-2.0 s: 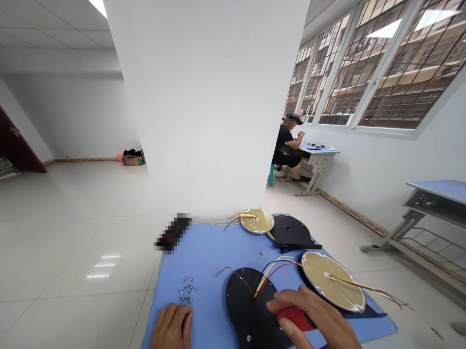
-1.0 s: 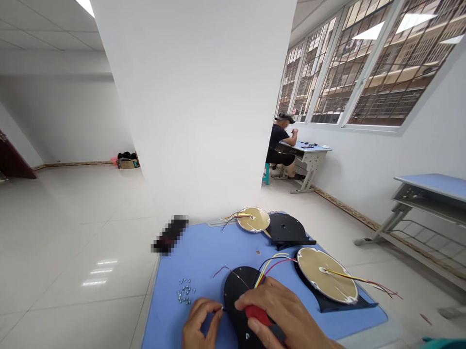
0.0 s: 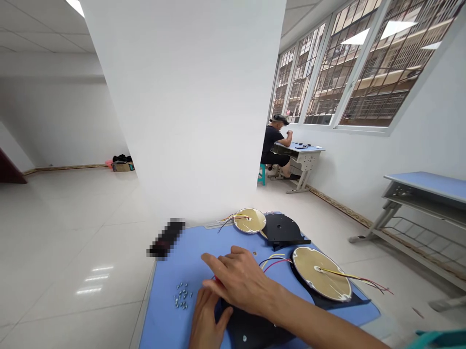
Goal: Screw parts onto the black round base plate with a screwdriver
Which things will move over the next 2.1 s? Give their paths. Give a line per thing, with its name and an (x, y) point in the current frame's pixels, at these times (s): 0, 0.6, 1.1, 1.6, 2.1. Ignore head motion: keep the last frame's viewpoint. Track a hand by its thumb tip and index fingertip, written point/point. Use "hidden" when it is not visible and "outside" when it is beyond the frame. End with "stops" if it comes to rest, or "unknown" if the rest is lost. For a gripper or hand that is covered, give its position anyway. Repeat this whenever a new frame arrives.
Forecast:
right hand: (207, 281)/(205, 264) (211, 279)/(212, 268) (213, 280)/(216, 276) (215, 283)/(215, 277) (219, 283)/(214, 275)

